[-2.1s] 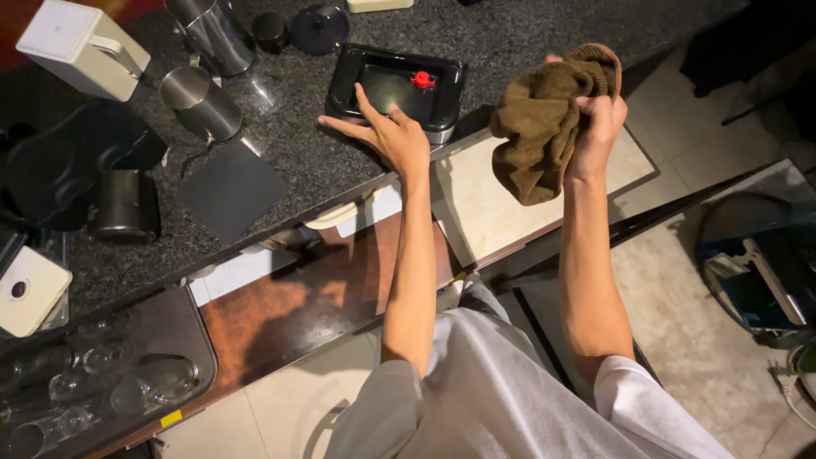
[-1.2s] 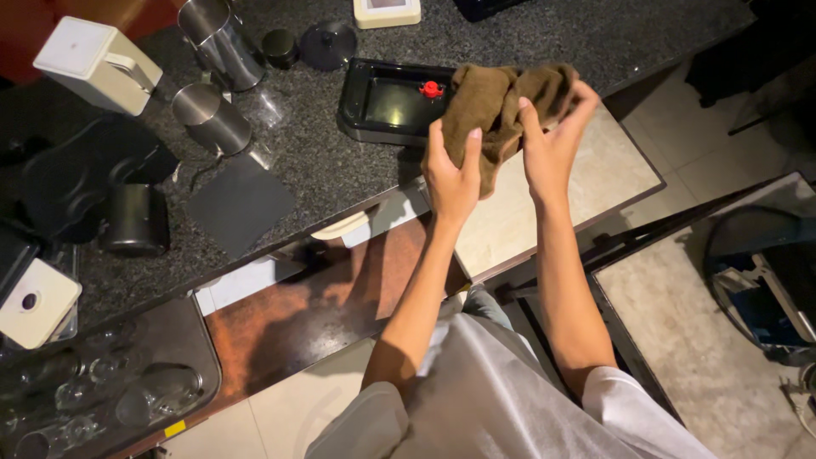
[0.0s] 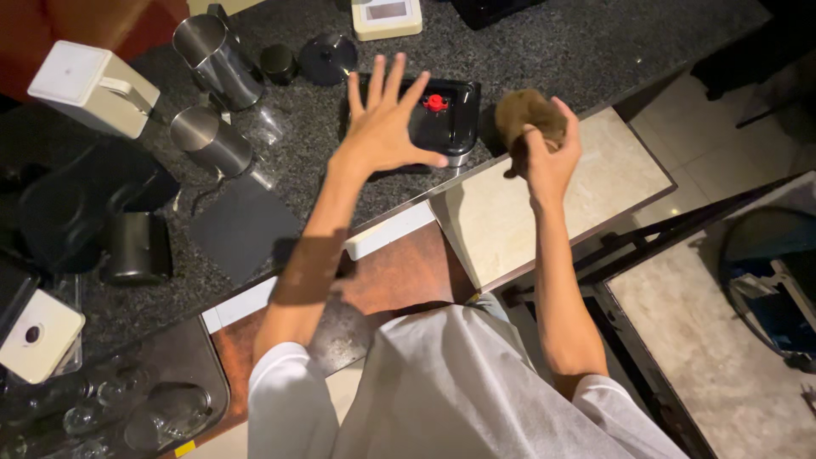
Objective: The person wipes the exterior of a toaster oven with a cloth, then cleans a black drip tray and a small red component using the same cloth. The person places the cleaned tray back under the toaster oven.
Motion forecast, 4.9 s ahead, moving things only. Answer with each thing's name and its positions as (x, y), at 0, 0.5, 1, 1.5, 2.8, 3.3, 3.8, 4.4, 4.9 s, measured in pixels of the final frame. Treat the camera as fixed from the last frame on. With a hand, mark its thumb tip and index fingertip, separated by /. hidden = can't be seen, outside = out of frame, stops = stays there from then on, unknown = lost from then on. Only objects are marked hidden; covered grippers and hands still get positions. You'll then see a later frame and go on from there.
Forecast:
brown cloth: (525, 124) (497, 80) (492, 105) (493, 131) (490, 96) (488, 71) (490, 134) (479, 40) (487, 63)
black drip tray with red float: (418, 119) (407, 106) stops
left hand: (445, 170)/(425, 72) (428, 164)/(415, 72) (436, 159)/(414, 69) (436, 158)/(412, 69) (436, 154)/(407, 67) (438, 153)/(407, 65) stops
right hand: (529, 128)/(551, 99) (491, 76)/(505, 48) (496, 106)/(496, 77) (500, 131)/(501, 106) (496, 85)/(494, 68) (488, 68)/(486, 48) (495, 133)/(500, 108) (479, 34)/(476, 21) (484, 60)/(486, 43)

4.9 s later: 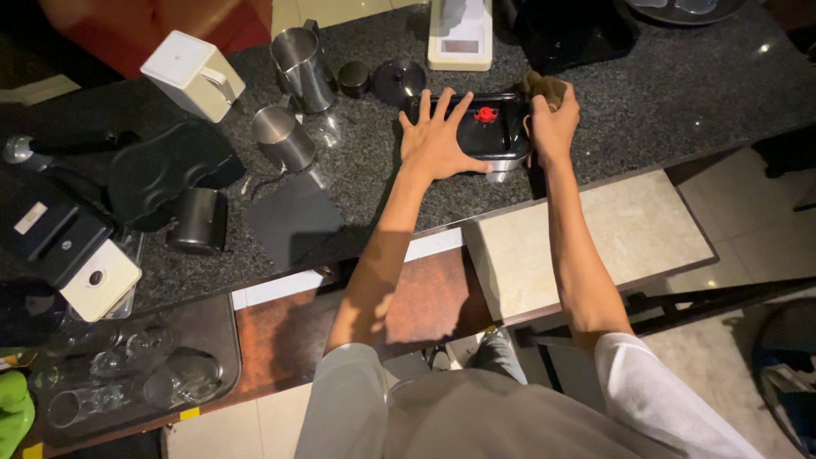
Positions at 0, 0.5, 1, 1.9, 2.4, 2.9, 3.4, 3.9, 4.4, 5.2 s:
brown cloth: (542, 99) (544, 152) (490, 195) (554, 137) (514, 144) (461, 191) (521, 137) (510, 140) (476, 187) (540, 106)
left hand: (487, 177)/(467, 93) (489, 173)/(466, 91) (505, 164)/(466, 91) (445, 123)/(438, 99) (437, 133)/(436, 105) (441, 137)/(435, 105) (444, 143)/(438, 106) (443, 135)/(432, 102) stops
right hand: (540, 97)/(544, 82) (543, 151)/(553, 134) (496, 195)/(501, 173) (560, 131)/(576, 114) (511, 157)/(528, 130) (457, 219)/(467, 184) (528, 144)/(538, 117) (498, 155)/(527, 121) (482, 207)/(491, 166) (532, 124)/(550, 89)

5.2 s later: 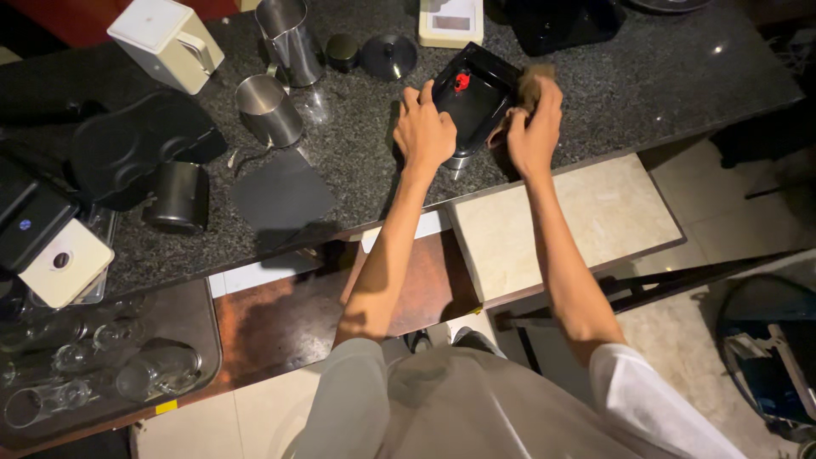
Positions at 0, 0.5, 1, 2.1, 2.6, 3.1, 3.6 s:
brown cloth: (529, 92) (466, 163) (500, 121) (474, 158) (495, 128) (523, 85) (486, 150)
right hand: (520, 110)/(539, 76) (455, 195)/(476, 152) (506, 137)/(515, 106) (471, 187)/(486, 146) (500, 147)/(507, 118) (527, 93)/(534, 66) (487, 172)/(494, 136)

